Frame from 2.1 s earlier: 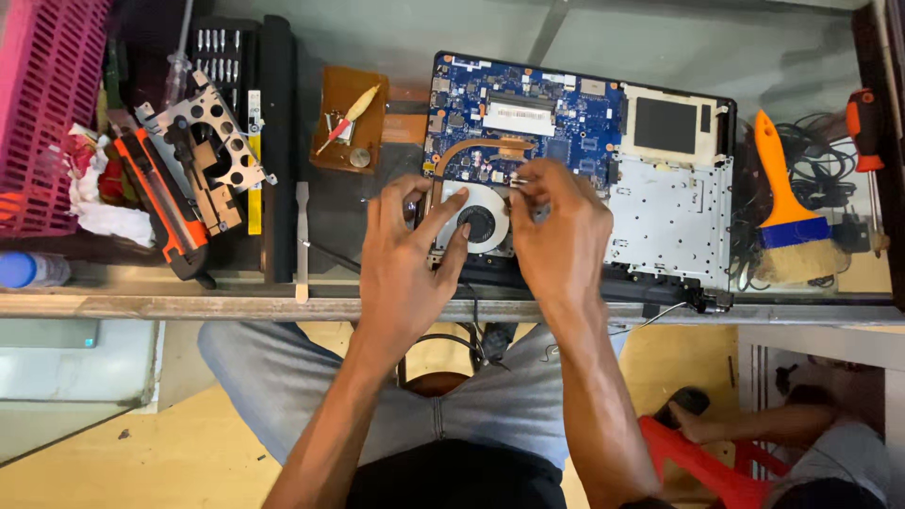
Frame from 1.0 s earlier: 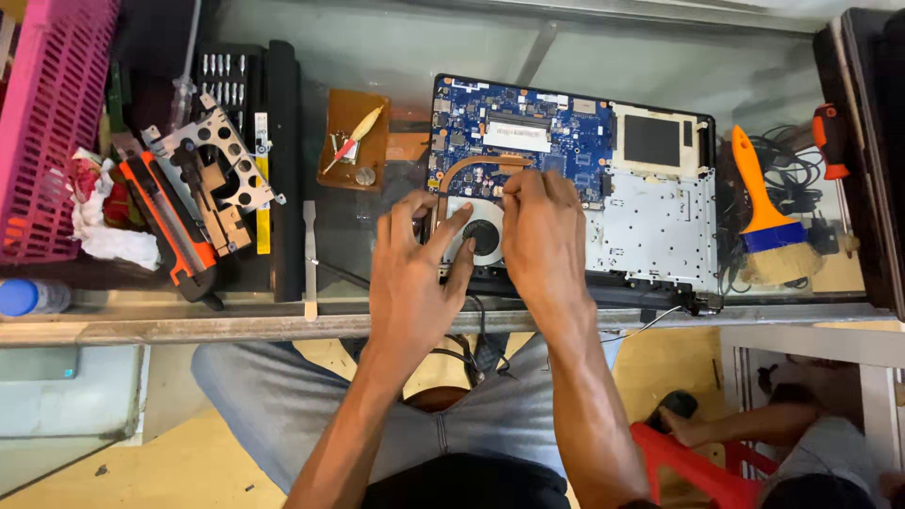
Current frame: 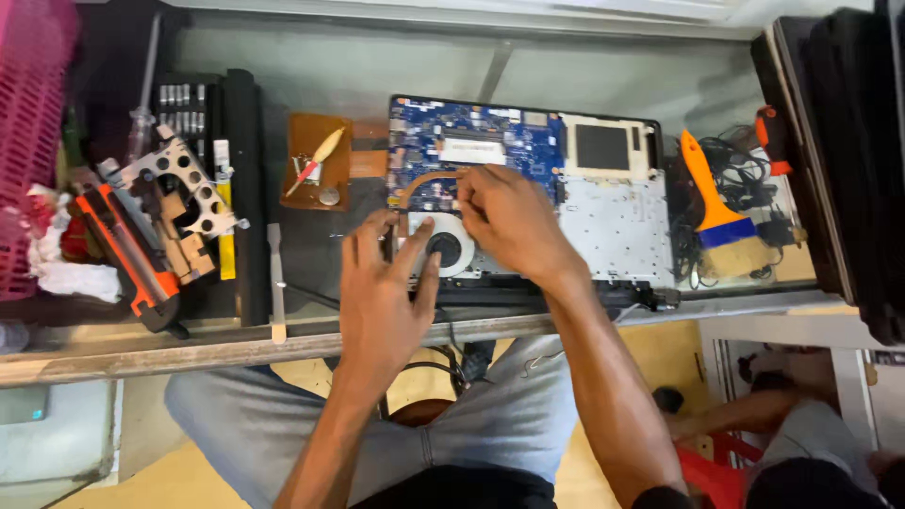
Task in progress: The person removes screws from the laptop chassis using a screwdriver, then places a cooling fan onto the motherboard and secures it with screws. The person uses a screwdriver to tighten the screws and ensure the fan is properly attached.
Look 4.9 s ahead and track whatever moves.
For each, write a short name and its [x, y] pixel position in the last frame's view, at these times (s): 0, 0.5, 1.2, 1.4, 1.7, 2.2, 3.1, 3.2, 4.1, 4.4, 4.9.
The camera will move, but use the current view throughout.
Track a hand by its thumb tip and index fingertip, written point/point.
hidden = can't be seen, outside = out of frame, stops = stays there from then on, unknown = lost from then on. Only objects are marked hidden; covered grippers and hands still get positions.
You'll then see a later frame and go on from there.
left hand: [431, 257]/[432, 226] [425, 261]/[434, 233] [460, 212]/[453, 200] [454, 201]/[452, 205] [458, 203]/[460, 207] [452, 280]/[456, 262] [429, 302]/[461, 263] [431, 300]/[460, 263] [301, 184]/[306, 175] [332, 188]/[328, 184] [271, 159]/[289, 164]
right hand: [461, 211]/[467, 204] [454, 218]/[457, 208] [579, 256]/[574, 252] [587, 256]/[584, 251] [590, 256]/[587, 251] [578, 264]/[571, 263] [521, 271]/[510, 265] [488, 272]/[482, 266] [472, 280]/[466, 270] [481, 272]/[471, 267] [479, 277]/[470, 268]

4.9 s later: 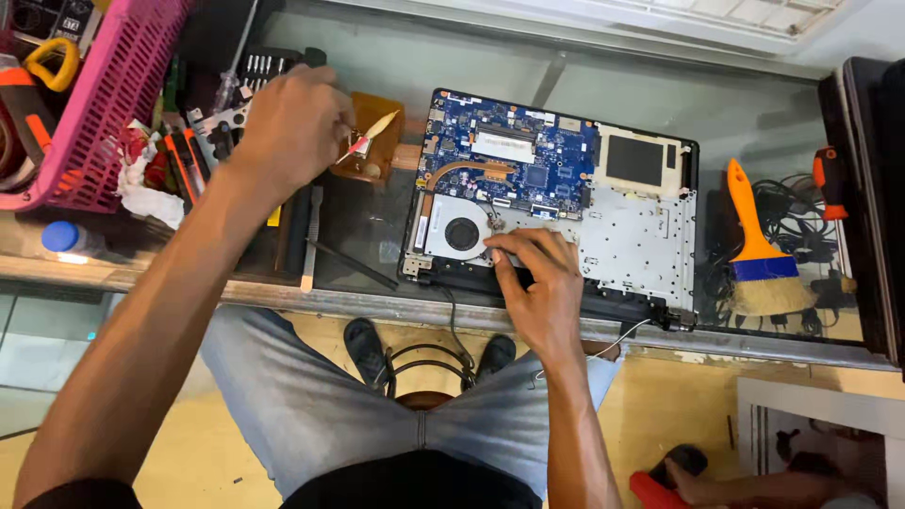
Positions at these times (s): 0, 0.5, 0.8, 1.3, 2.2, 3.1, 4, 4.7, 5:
orange and black screwdriver: [834, 206] [834, 206] [834, 206] [834, 206] [834, 206] [861, 258] [644, 314] [683, 208] [607, 190]
left hand: [329, 124]/[343, 131] [336, 118]/[346, 123] [333, 123]/[334, 138] [347, 116]/[341, 110] [455, 257]/[469, 249] [442, 228]/[453, 226] [480, 276]/[479, 273] [465, 256]/[465, 228] [459, 254]/[475, 233]
right hand: [494, 254]/[487, 244] [499, 250]/[488, 243] [497, 252]/[488, 244] [507, 248]/[499, 236] [799, 243]/[829, 237] [749, 255]/[722, 261] [557, 287]/[525, 289] [575, 191]/[555, 200] [517, 207]/[511, 227]

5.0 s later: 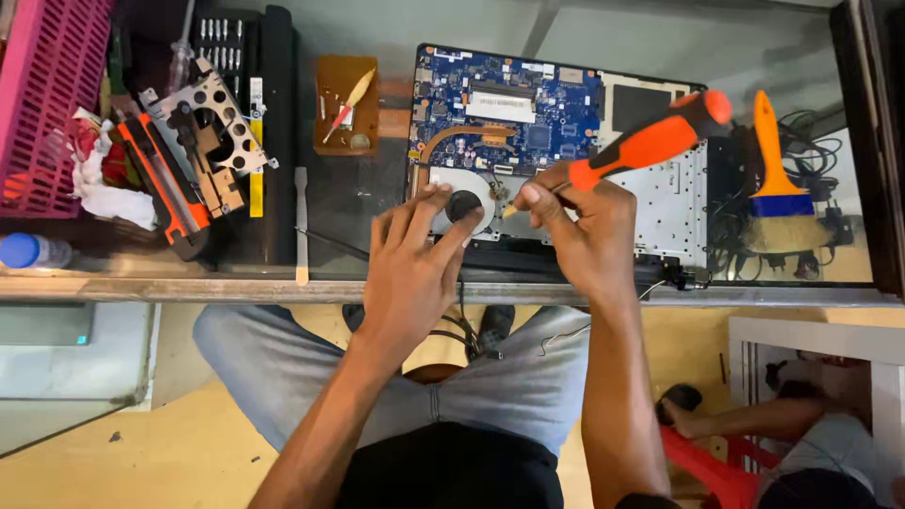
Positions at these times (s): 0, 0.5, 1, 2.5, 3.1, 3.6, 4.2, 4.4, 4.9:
orange and black screwdriver: [619, 156] [588, 157] [539, 161] [553, 202] [563, 187] [779, 130] [770, 165] [766, 164] [767, 147]
left hand: [462, 236]/[478, 213] [456, 232]/[474, 223] [509, 225]/[509, 199] [514, 207]/[523, 231] [400, 217]/[425, 195] [413, 230]/[440, 224] [427, 224]/[437, 206] [439, 223]/[443, 198] [393, 213]/[398, 189]
right hand: [524, 183]/[519, 204] [506, 194]/[503, 209] [481, 212]/[490, 199] [542, 219]/[516, 178] [529, 211]/[528, 172] [773, 158]/[791, 144] [754, 187]/[791, 174] [750, 181]/[787, 175] [757, 160]/[771, 163]

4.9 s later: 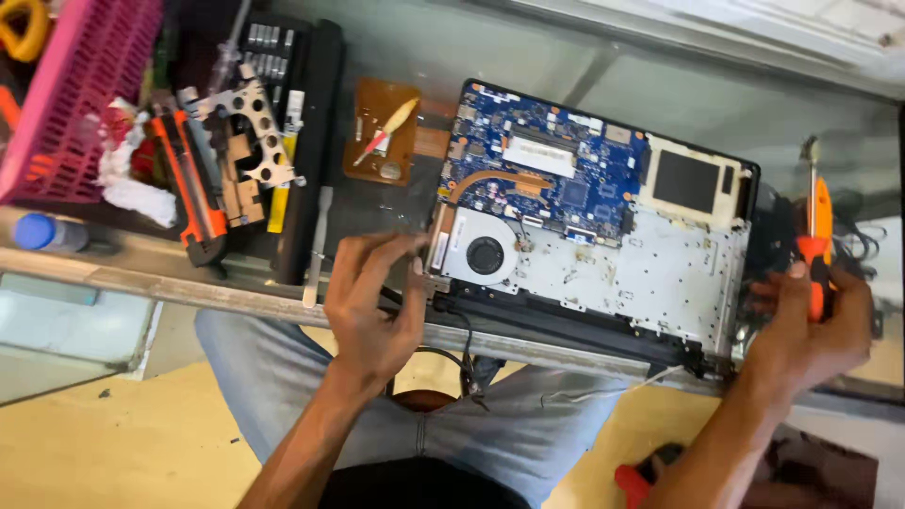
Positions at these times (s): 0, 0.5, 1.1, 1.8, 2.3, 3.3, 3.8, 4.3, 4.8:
orange and black screwdriver: [813, 249] [792, 251] [783, 250] [779, 250] [777, 251] [780, 256] [783, 305] [615, 309] [604, 314]
left hand: [411, 260]/[420, 238] [351, 169]/[357, 166] [371, 146]/[380, 144] [332, 148]/[346, 162] [360, 147]/[367, 136] [354, 148]/[371, 132] [460, 284]/[462, 281] [444, 287]/[440, 284] [448, 286]/[445, 284]
right hand: [800, 261]/[814, 267] [781, 270]/[802, 266] [777, 270]/[798, 265] [772, 272]/[796, 268] [770, 273]/[794, 265] [779, 273]/[801, 269] [781, 329]/[812, 312] [662, 319]/[716, 301] [644, 318]/[700, 307]

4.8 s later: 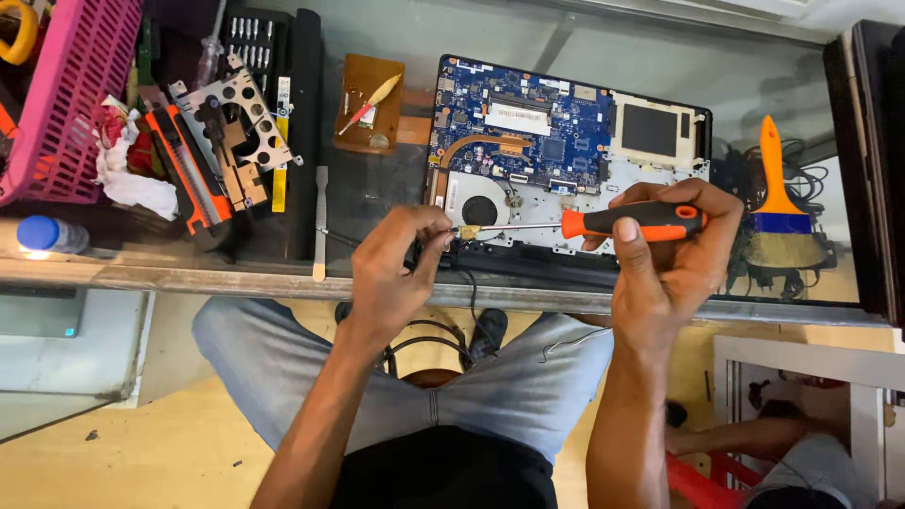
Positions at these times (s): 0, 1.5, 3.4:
orange and black screwdriver: [594, 223] [557, 119] [495, 110]
left hand: [449, 234]/[447, 229] [444, 220]/[454, 195] [469, 140]/[488, 143]
right hand: [628, 217]/[674, 201] [552, 98]/[595, 71] [523, 91]/[475, 48]

